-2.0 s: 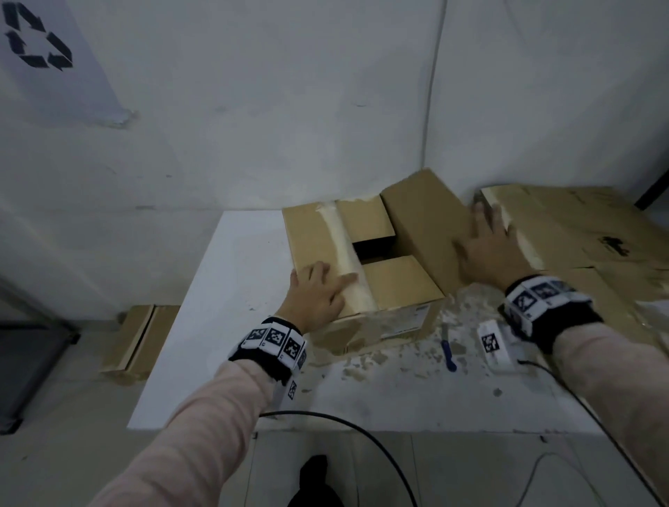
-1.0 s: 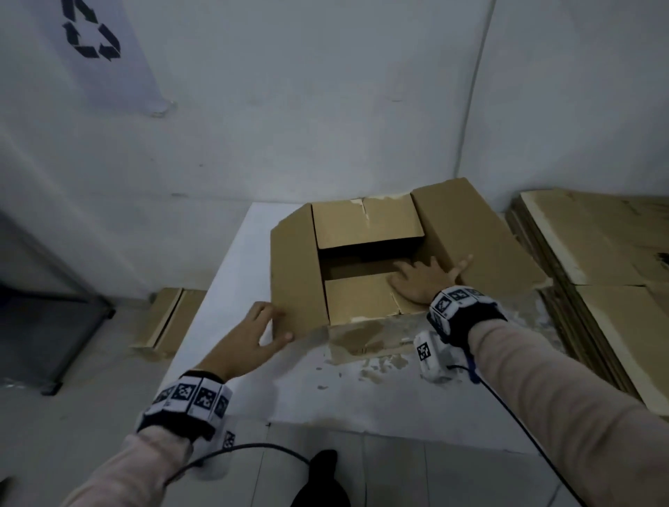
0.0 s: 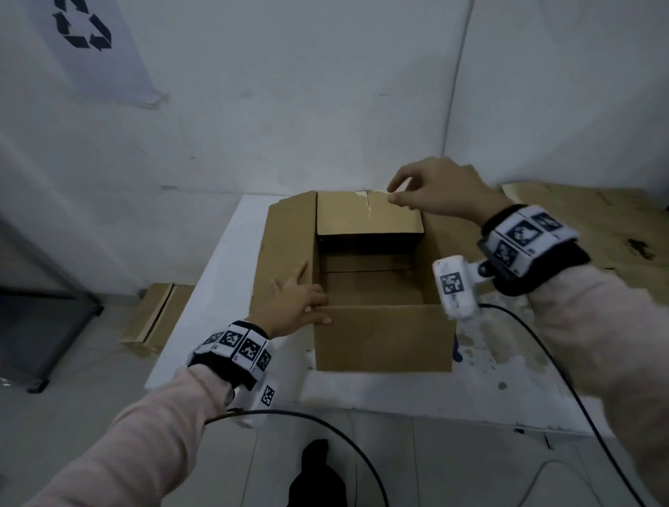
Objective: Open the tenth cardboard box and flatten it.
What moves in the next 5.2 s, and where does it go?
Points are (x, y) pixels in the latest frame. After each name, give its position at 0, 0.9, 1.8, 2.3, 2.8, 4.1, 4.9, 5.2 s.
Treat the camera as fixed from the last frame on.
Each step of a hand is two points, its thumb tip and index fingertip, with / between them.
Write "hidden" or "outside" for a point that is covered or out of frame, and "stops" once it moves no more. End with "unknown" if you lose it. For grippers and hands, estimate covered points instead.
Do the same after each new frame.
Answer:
cardboard box with white labels: (371, 277) (379, 265) (379, 262) (383, 261) (394, 247) (337, 238) (331, 241) (342, 248)
left hand: (332, 319)/(319, 316) (312, 245)/(328, 231) (313, 243)/(330, 231) (312, 281)/(314, 265) (389, 288)/(381, 253) (321, 222)/(281, 174) (344, 225)/(308, 206) (355, 220)/(332, 166)
right hand: (386, 197)/(389, 195) (382, 155)/(386, 143) (434, 222)/(447, 194) (481, 263)/(500, 264) (468, 195)/(476, 185) (420, 164)/(408, 175) (392, 233)/(382, 235) (416, 291)/(401, 290)

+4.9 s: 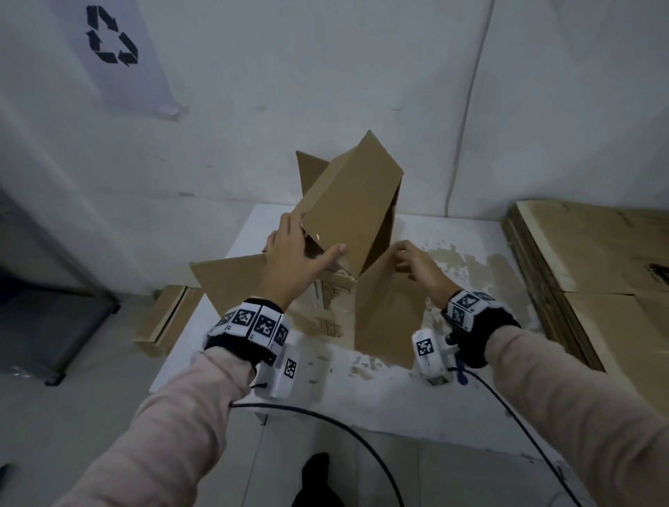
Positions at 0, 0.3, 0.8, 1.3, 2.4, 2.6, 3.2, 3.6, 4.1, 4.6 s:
cardboard box with white labels: (334, 256) (345, 264) (334, 259) (335, 258) (342, 271) (353, 278) (364, 253) (359, 251) (355, 291) (351, 296)
left hand: (347, 242)/(313, 221) (359, 237)/(338, 183) (326, 313)/(338, 241) (320, 319)/(333, 247) (289, 260)/(302, 216) (310, 265)/(302, 239) (315, 239)/(310, 263) (279, 251)/(281, 258) (301, 251)/(297, 251) (348, 238)/(343, 226)
right hand: (398, 249)/(388, 251) (420, 311)/(404, 309) (314, 307)/(324, 290) (398, 219)/(414, 206) (346, 284)/(366, 200) (389, 268)/(402, 197) (424, 230)/(421, 212) (415, 237)/(417, 223) (427, 250)/(465, 243) (366, 228)/(372, 225)

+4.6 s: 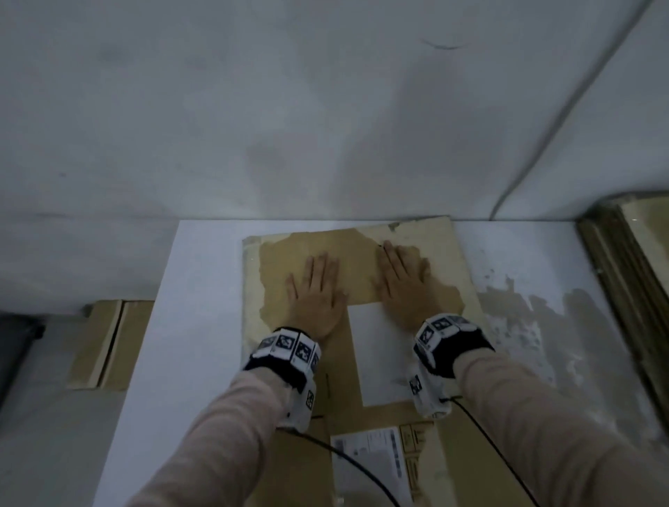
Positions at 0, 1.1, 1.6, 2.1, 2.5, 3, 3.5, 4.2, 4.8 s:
cardboard box with white labels: (366, 402) (386, 454) outside outside outside outside outside outside outside
left hand: (346, 288)/(334, 260) (348, 374)/(335, 335) outside/(345, 464) outside/(262, 501) outside outside outside outside outside
right hand: (376, 275)/(380, 251) (440, 411)/(425, 348) outside/(481, 455) outside/(548, 477) outside/(548, 481) outside outside outside outside

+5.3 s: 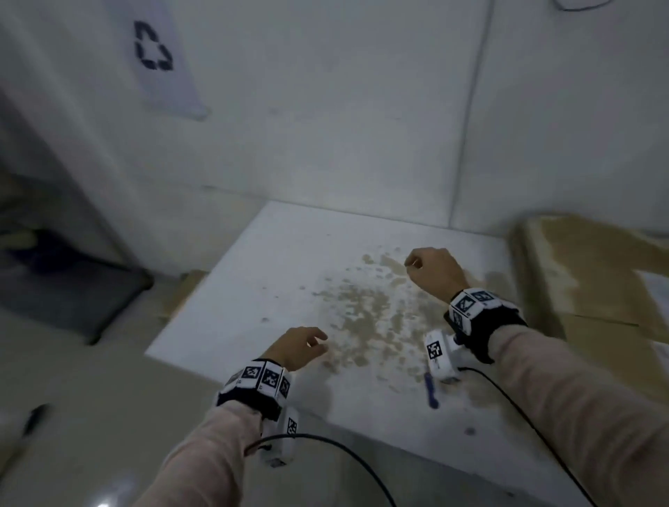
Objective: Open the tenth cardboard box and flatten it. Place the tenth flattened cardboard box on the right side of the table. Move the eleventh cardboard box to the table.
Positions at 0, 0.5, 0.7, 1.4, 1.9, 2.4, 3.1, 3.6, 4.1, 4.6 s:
cardboard box with pale center strip: (185, 293) (185, 293) (185, 293) (185, 293) (185, 293) (185, 300) (177, 293) (129, 238) (118, 191) (170, 228)
left hand: (326, 343)/(325, 337) (143, 345)/(148, 341) (127, 330)/(134, 328) (94, 279)/(102, 280) (119, 281)/(126, 280) (169, 303)/(168, 300) (161, 301)/(152, 297) (107, 245)/(99, 240) (91, 199)/(91, 191) (135, 232)/(142, 219)
right hand: (412, 268)/(405, 270) (189, 250)/(183, 253) (155, 238)/(151, 242) (138, 214)/(141, 216) (158, 262)/(169, 260) (191, 303)/(213, 298) (184, 302)/(204, 296) (136, 248)/(163, 244) (119, 203)/(149, 199) (171, 247)/(207, 243)

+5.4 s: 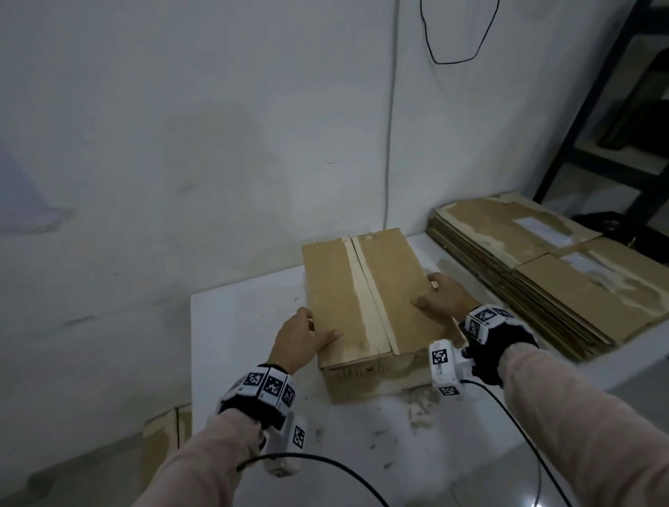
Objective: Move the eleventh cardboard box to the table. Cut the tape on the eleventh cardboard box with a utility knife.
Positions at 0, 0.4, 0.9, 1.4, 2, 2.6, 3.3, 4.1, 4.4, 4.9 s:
cardboard box with pale center strip: (371, 305) (385, 302) (411, 256) (413, 273) (407, 286) (397, 306) (382, 311) (383, 312) (374, 315) (364, 309)
blue utility knife: (490, 374) (490, 374) (490, 374) (490, 374) (490, 374) (490, 374) (493, 375) (399, 231) (354, 248) (341, 253)
left hand: (343, 328)/(319, 318) (349, 318)/(326, 303) (374, 296)/(346, 284) (381, 268)/(362, 275) (382, 317)/(353, 314) (336, 344)/(356, 350) (346, 339)/(347, 349) (329, 286)/(310, 272) (341, 286)/(327, 269) (338, 286)/(326, 268)
right hand: (414, 301)/(423, 286) (419, 300)/(424, 301) (442, 234)/(431, 218) (429, 261)/(426, 231) (435, 258)/(423, 248) (433, 292)/(439, 288) (482, 370)/(502, 362) (404, 234)/(403, 235) (361, 253)/(360, 251) (346, 257)/(349, 254)

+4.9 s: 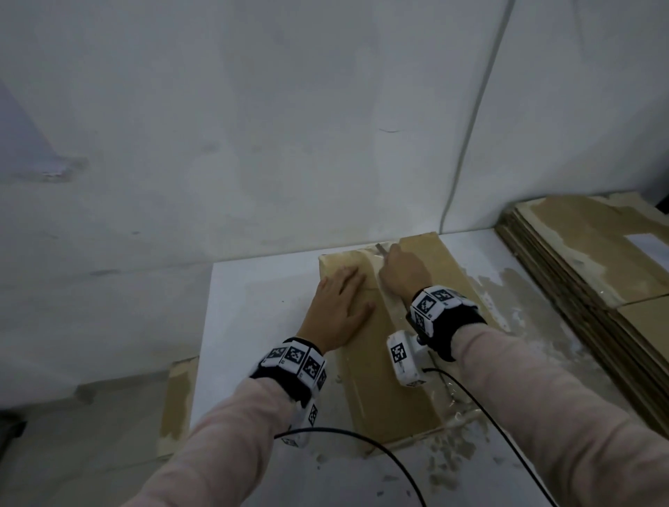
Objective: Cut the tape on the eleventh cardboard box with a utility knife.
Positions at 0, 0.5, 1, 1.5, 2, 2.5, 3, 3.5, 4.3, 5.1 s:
cardboard box with pale center strip: (399, 337) (402, 339) (402, 338) (402, 339) (403, 340) (402, 338) (405, 339) (407, 338) (431, 360) (466, 395)
blue utility knife: (384, 252) (386, 254) (389, 253) (392, 263) (391, 253) (389, 263) (396, 285) (414, 326) (443, 365) (489, 425)
left hand: (371, 301)/(361, 271) (371, 302)/(362, 271) (372, 300)/(361, 271) (373, 302)/(362, 273) (374, 301)/(362, 271) (373, 300)/(363, 272) (374, 305)/(363, 273) (373, 304)/(362, 275) (411, 376)/(387, 343) (460, 474)/(424, 423)
right hand: (389, 261)/(393, 255) (391, 264)/(393, 255) (395, 266)/(397, 255) (395, 277)/(400, 263) (398, 269)/(400, 256) (394, 277)/(396, 265) (401, 298)/(403, 293) (421, 334)/(427, 343) (455, 377)/(473, 392) (515, 461)/(510, 450)

